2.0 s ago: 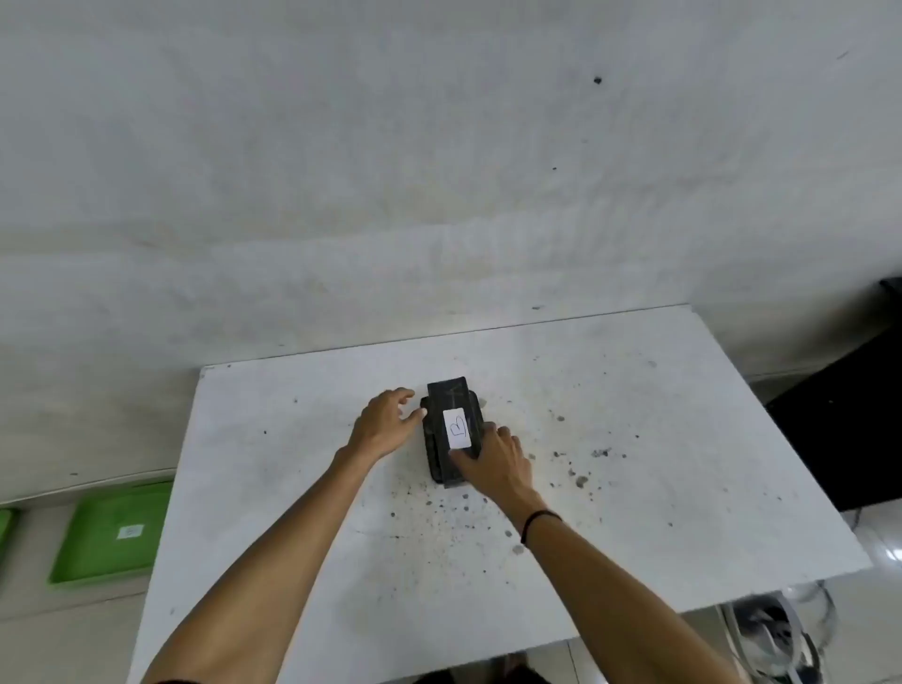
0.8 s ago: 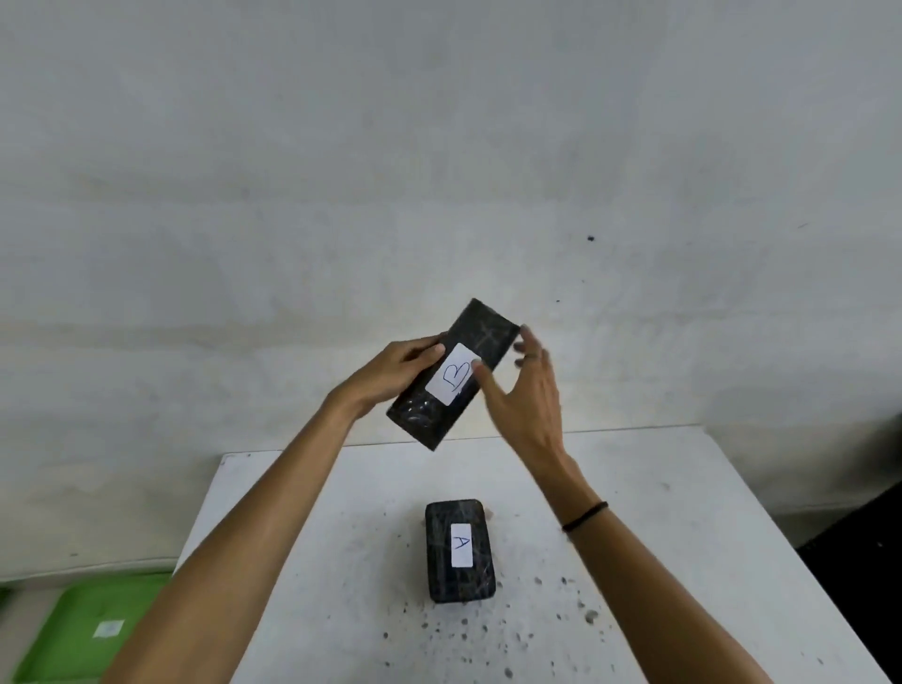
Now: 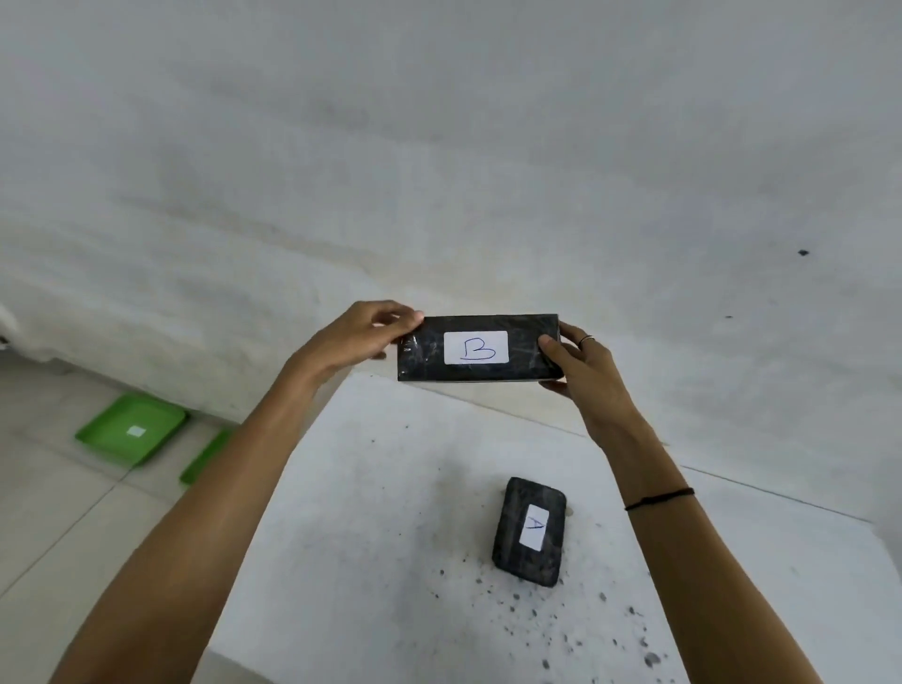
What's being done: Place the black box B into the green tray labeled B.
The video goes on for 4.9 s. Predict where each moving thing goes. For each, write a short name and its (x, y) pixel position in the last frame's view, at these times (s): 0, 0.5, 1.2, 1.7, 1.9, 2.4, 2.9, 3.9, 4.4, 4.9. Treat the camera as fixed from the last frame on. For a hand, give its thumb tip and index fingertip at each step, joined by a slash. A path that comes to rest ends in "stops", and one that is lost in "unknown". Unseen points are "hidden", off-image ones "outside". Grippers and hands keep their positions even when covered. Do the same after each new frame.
black box labeled B: (478, 347) (235, 438) (79, 374) (86, 347) (104, 364) (189, 426) (244, 447) (248, 455) stops
left hand: (423, 312)/(424, 324) (160, 428)/(171, 436) outside/(1, 368) (21, 337)/(38, 336) (59, 356)/(69, 351) (163, 417)/(172, 413) (211, 441)/(215, 435) (218, 450)/(222, 439) (182, 425)/(190, 417) (83, 334)/(100, 330)
right hand: (542, 342)/(541, 325) (277, 414)/(292, 411) (111, 360)/(133, 359) (113, 336)/(132, 340) (131, 359)/(151, 365) (207, 431)/(216, 433) (257, 452)/(268, 453) (260, 459)/(266, 462) (223, 437)/(224, 441) (119, 353)/(135, 359)

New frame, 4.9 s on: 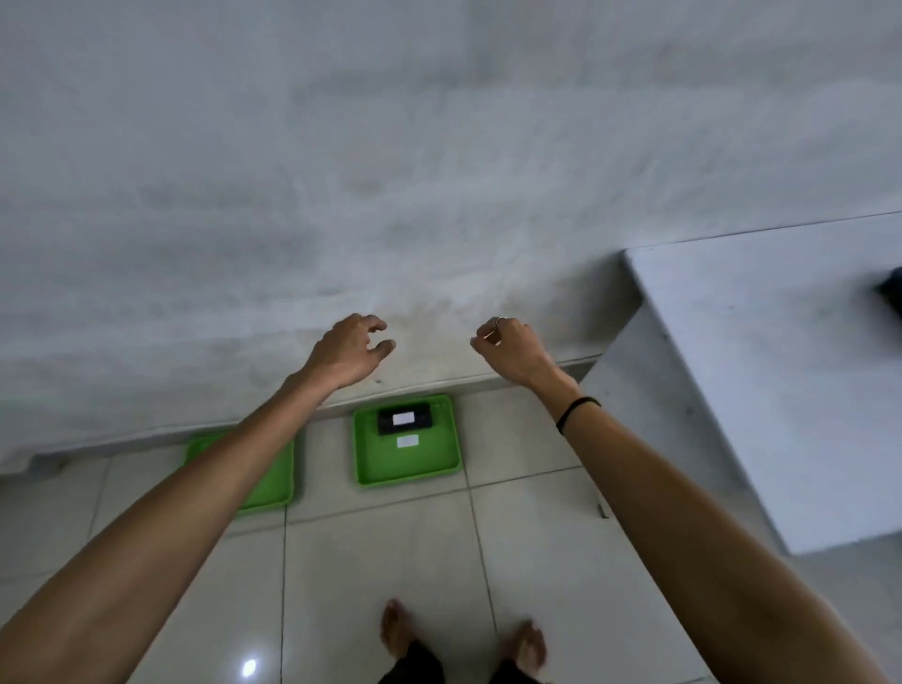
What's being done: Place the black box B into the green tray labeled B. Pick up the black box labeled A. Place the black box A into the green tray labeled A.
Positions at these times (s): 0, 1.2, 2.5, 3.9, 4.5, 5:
black box labeled A: (894, 290) (894, 290) outside (900, 161) (547, 341) (311, 420)
left hand: (395, 340)/(385, 328) outside outside outside (535, 515)/(472, 527) (217, 602)/(179, 615)
right hand: (473, 339)/(477, 340) outside outside outside (717, 310)/(672, 331) (376, 389)/(375, 406)

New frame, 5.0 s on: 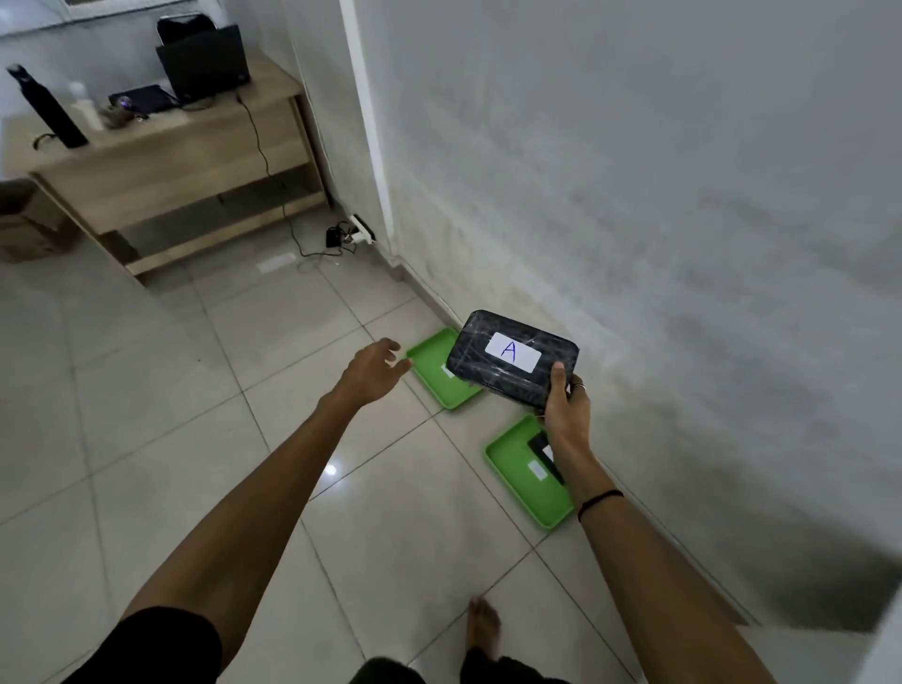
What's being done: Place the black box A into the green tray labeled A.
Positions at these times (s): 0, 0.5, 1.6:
black box labeled A: (512, 358) (445, 295) (457, 323)
left hand: (412, 362)/(397, 354) (370, 285)/(364, 287) (444, 307)/(445, 313)
right hand: (556, 366)/(546, 378) (476, 311)/(472, 330) (470, 337)/(473, 348)

